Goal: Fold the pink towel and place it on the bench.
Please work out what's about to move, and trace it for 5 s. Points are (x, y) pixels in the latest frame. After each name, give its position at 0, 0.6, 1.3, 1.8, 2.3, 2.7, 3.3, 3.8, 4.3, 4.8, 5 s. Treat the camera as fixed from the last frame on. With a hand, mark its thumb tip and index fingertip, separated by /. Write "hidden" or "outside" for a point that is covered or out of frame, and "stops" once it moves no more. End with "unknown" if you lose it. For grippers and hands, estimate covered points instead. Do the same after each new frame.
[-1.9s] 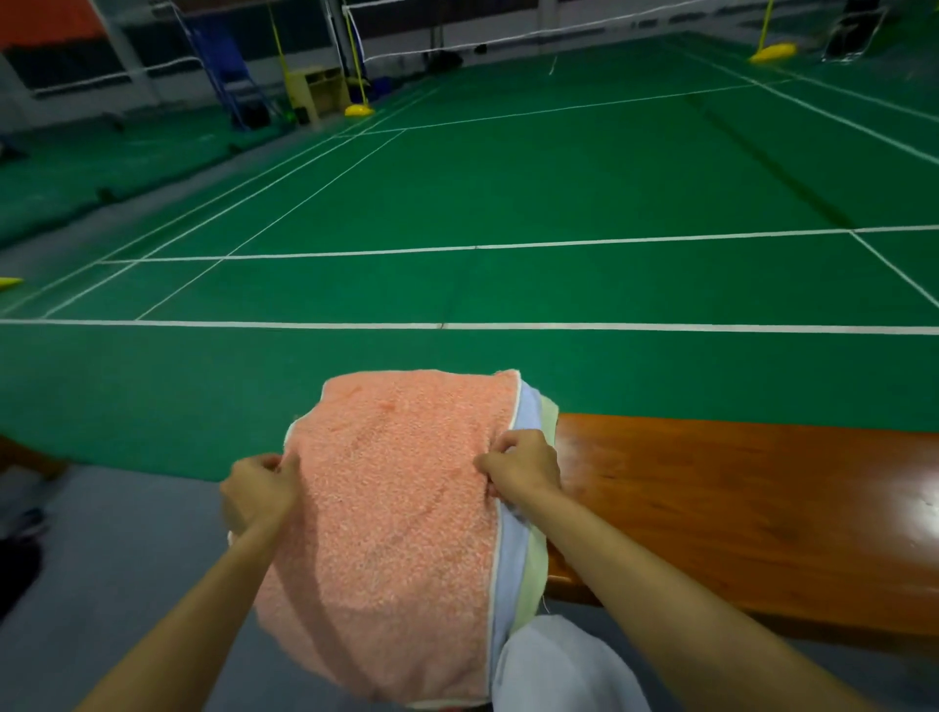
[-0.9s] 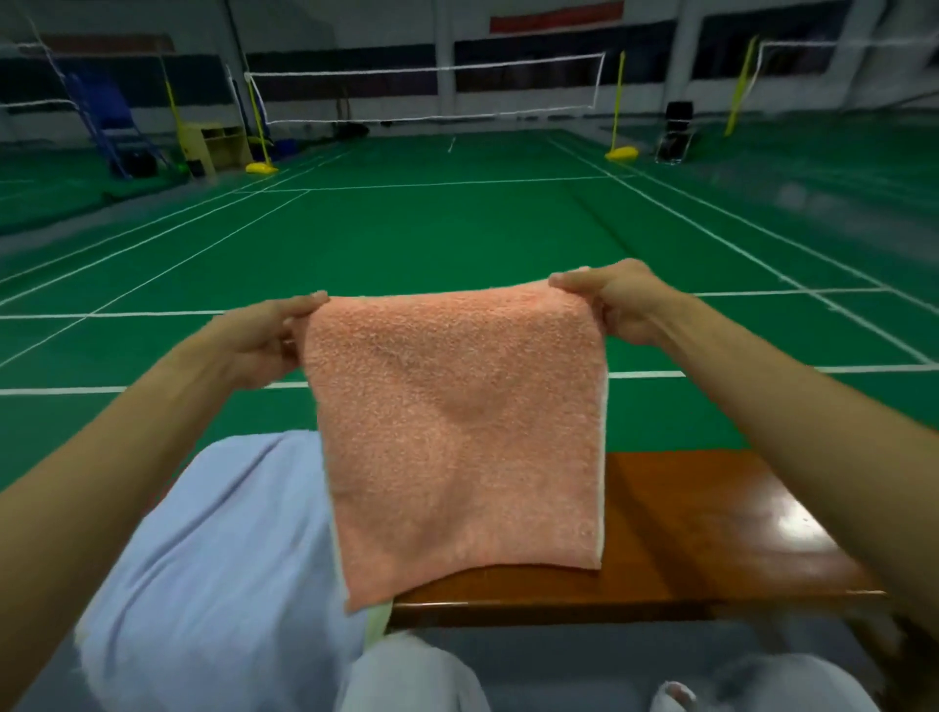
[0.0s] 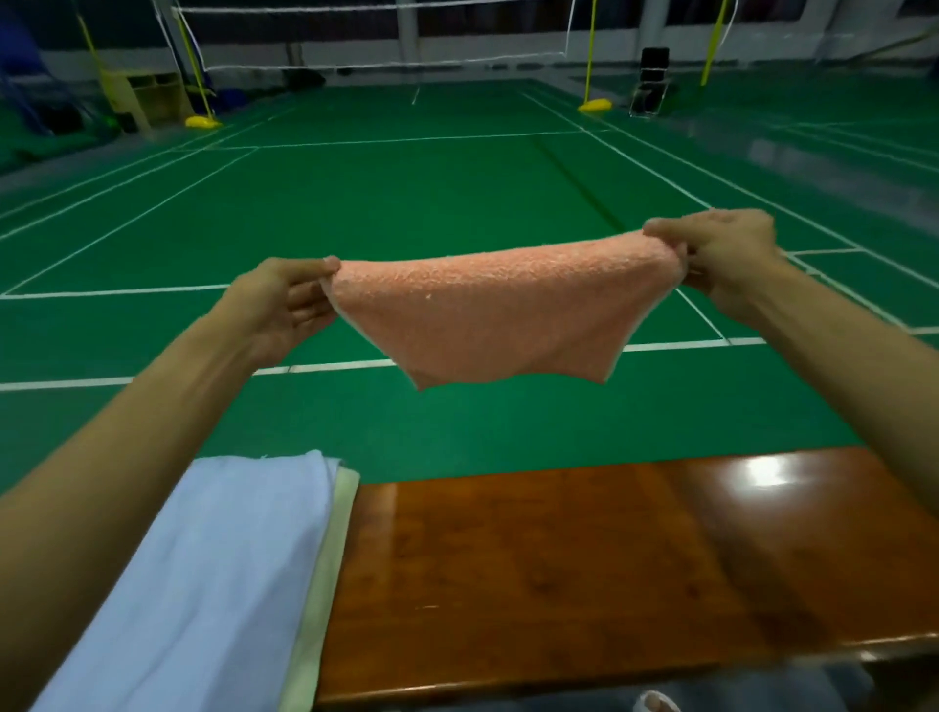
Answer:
pink towel: (503, 311) (519, 643) (516, 602) (545, 600) (539, 597) (541, 594) (539, 597) (525, 468) (533, 572) (526, 572) (526, 572)
left hand: (340, 270)/(340, 270) outside (375, 524)/(367, 531) (441, 522)/(427, 487) (480, 564)/(455, 504) (429, 547)/(396, 533) (416, 547)/(397, 498) (388, 461)/(379, 449) (435, 584)/(409, 538) (506, 575)/(485, 512) (491, 566)/(457, 500)
right hand: (637, 234)/(666, 235) outside (605, 525)/(617, 537) (637, 512)/(667, 484) (597, 549)/(606, 494) (640, 534)/(668, 520) (664, 531)/(654, 467) (675, 436)/(670, 431) (683, 586)/(659, 555) (538, 568)/(545, 510) (585, 549)/(590, 496)

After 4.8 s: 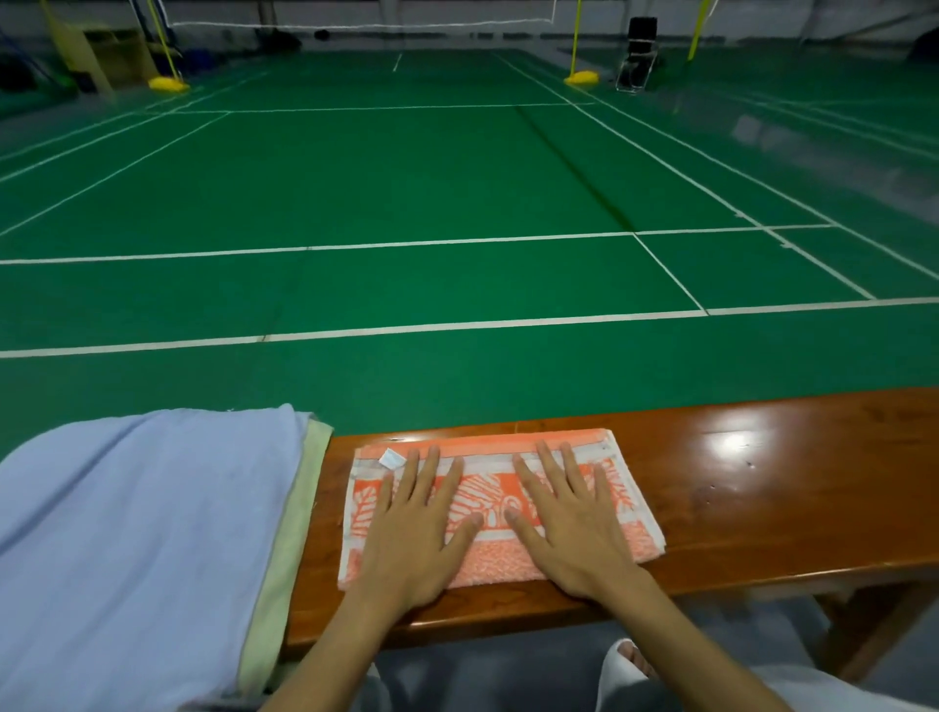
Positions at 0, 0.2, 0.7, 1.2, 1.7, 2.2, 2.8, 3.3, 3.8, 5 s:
pink towel: (499, 508) (499, 508) (494, 507) (507, 497) (443, 505) (407, 522) (452, 517) (452, 517) (466, 508) (460, 486)
left hand: (478, 509)/(459, 453) (463, 501)/(430, 442) (490, 509)/(455, 446) (474, 440)/(486, 432) (417, 496)/(415, 473) (336, 471)/(315, 465) (436, 498)/(420, 446) (447, 629)/(437, 514) (426, 517)/(421, 537) (466, 494)/(460, 450)
right hand: (510, 503)/(519, 450) (558, 484)/(565, 438) (593, 478)/(619, 489) (580, 443)/(586, 409) (505, 470)/(502, 441) (469, 486)/(472, 437) (461, 504)/(469, 446) (484, 631)/(479, 496) (515, 511)/(514, 513) (475, 473)/(474, 435)

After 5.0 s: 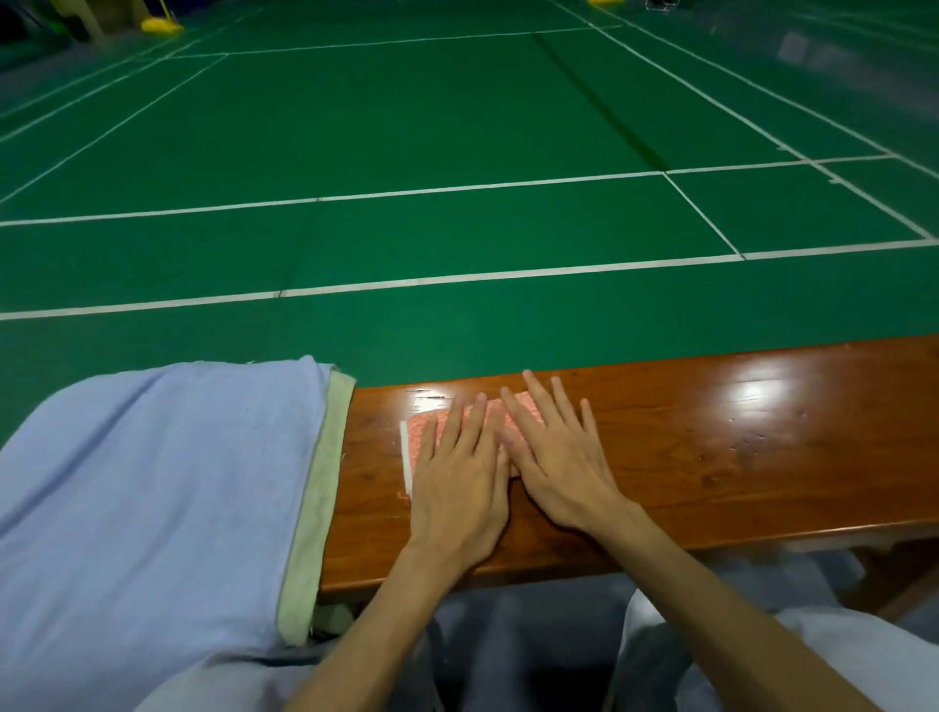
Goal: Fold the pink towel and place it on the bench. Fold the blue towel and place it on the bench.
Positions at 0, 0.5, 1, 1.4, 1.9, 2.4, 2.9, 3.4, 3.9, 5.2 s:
pink towel: (491, 440) (484, 440) (550, 414) (832, 354) outside outside stops
light blue towel: (159, 511) (159, 511) (159, 511) (159, 511) (159, 511) (159, 511) (159, 511) (159, 511) (80, 588) (506, 501)
left hand: (499, 449)/(490, 404) (452, 433)/(405, 453) (507, 416)/(499, 417) (726, 327)/(689, 339) outside outside (599, 373)/(576, 323) (171, 439)/(172, 403) (15, 470)/(18, 472) (467, 454)/(405, 415)
right hand: (508, 427)/(504, 388) (532, 412)/(573, 387) (577, 389)/(587, 386) (834, 349)/(815, 355) outside outside (638, 367)/(652, 328) (297, 444)/(324, 422) (293, 434)/(300, 451) (537, 481)/(537, 413)

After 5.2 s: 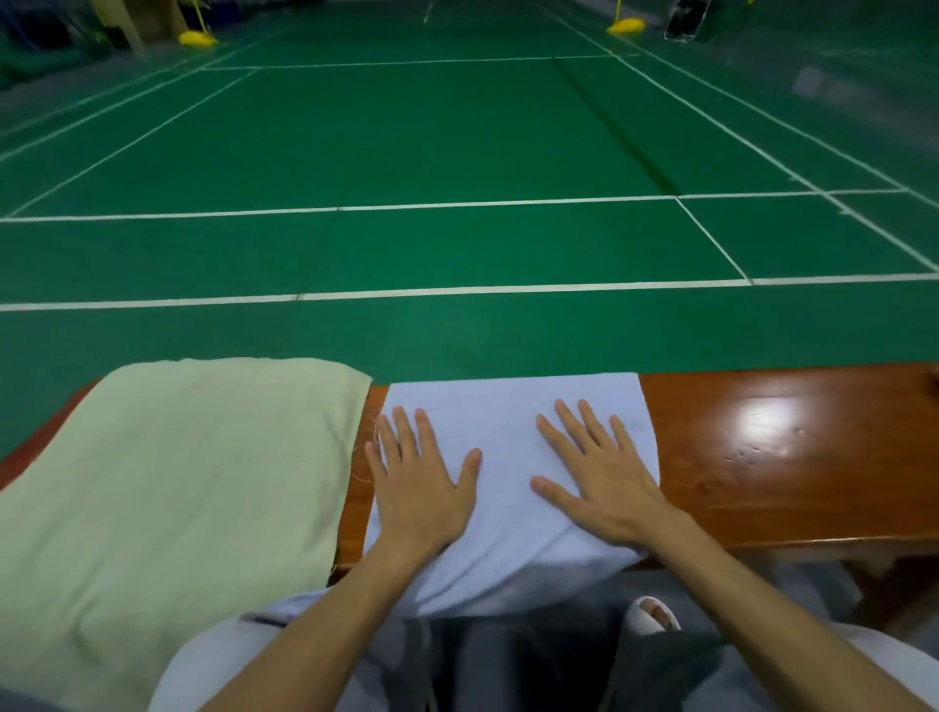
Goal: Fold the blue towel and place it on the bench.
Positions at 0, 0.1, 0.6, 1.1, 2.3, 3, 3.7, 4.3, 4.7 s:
light blue towel: (511, 492) (512, 493) (509, 495) (513, 488) (538, 491) (528, 305) (528, 464) (525, 476) (525, 476)
left hand: (475, 449)/(418, 411) (466, 447)/(403, 407) (480, 452)/(455, 401) (423, 453)/(376, 445) (394, 411)/(376, 397) (356, 283)/(339, 274) (394, 564)/(378, 554) (495, 440)/(474, 391) (482, 466)/(446, 412)
right hand: (540, 476)/(543, 415) (566, 476)/(566, 413) (569, 465)/(591, 405) (621, 426)/(647, 423) (693, 395)/(682, 394) (743, 239)/(746, 246) (697, 554)/(707, 552) (547, 445)/(559, 396) (597, 454)/(616, 406)

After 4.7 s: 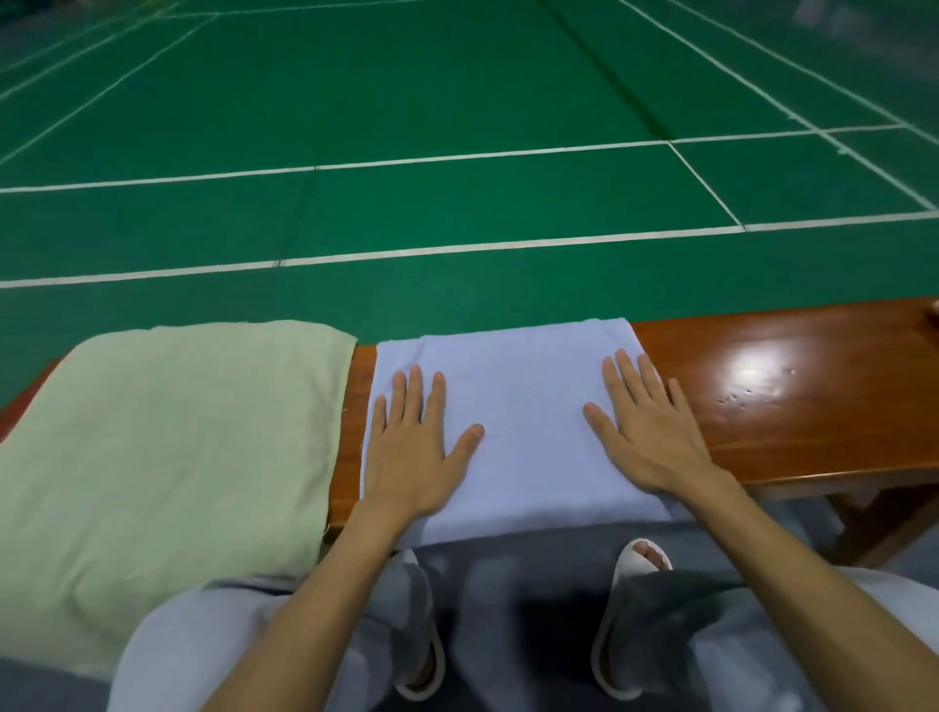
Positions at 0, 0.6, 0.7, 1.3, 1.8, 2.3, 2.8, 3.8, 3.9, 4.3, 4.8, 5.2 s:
light blue towel: (516, 432) (519, 433) (524, 433) (523, 420) (518, 371) (521, 425) (521, 425) (505, 422) (483, 437) (475, 431) (482, 428) (482, 428)
left hand: (474, 422)/(435, 370) (406, 417)/(381, 420) (410, 412)/(385, 417) (376, 383)/(371, 364) (368, 414)/(367, 409) (467, 390)/(451, 355) (483, 418)/(445, 365) (461, 324)/(502, 341) (462, 346)/(492, 371) (443, 454)/(473, 407) (455, 402)/(436, 348) (476, 430)/(452, 379)
right hand: (590, 405)/(609, 357) (634, 399)/(650, 392) (627, 392)/(645, 384) (670, 354)/(662, 349) (686, 375)/(675, 358) (596, 376)/(603, 339) (595, 384)/(610, 344) (486, 376)/(495, 274) (458, 387)/(458, 288) (490, 410)/(503, 350) (497, 406)/(505, 348) (505, 416)/(505, 369)

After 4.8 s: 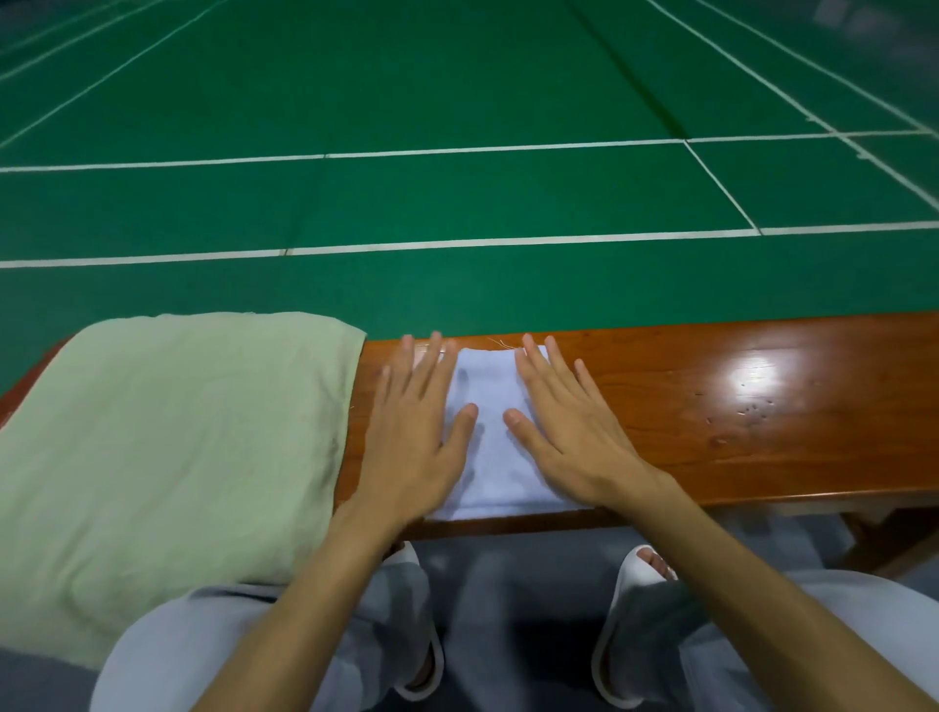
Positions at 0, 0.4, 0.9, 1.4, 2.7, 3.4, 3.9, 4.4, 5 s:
light blue towel: (491, 432) (491, 432) (491, 432) (502, 433) (505, 429) (521, 416) (641, 347) outside outside
left hand: (468, 404)/(449, 346) (488, 432)/(463, 379) (486, 536)/(478, 416) (451, 429)/(448, 439) (473, 438)/(459, 395) (492, 413)/(454, 397) (600, 330)/(570, 329) (933, 291)/(876, 303) outside
right hand: (511, 409)/(520, 348) (519, 420)/(518, 370) (522, 532)/(517, 414) (572, 442)/(579, 448) (541, 439)/(557, 387) (552, 389)/(570, 398) (695, 350)/(723, 309) outside outside

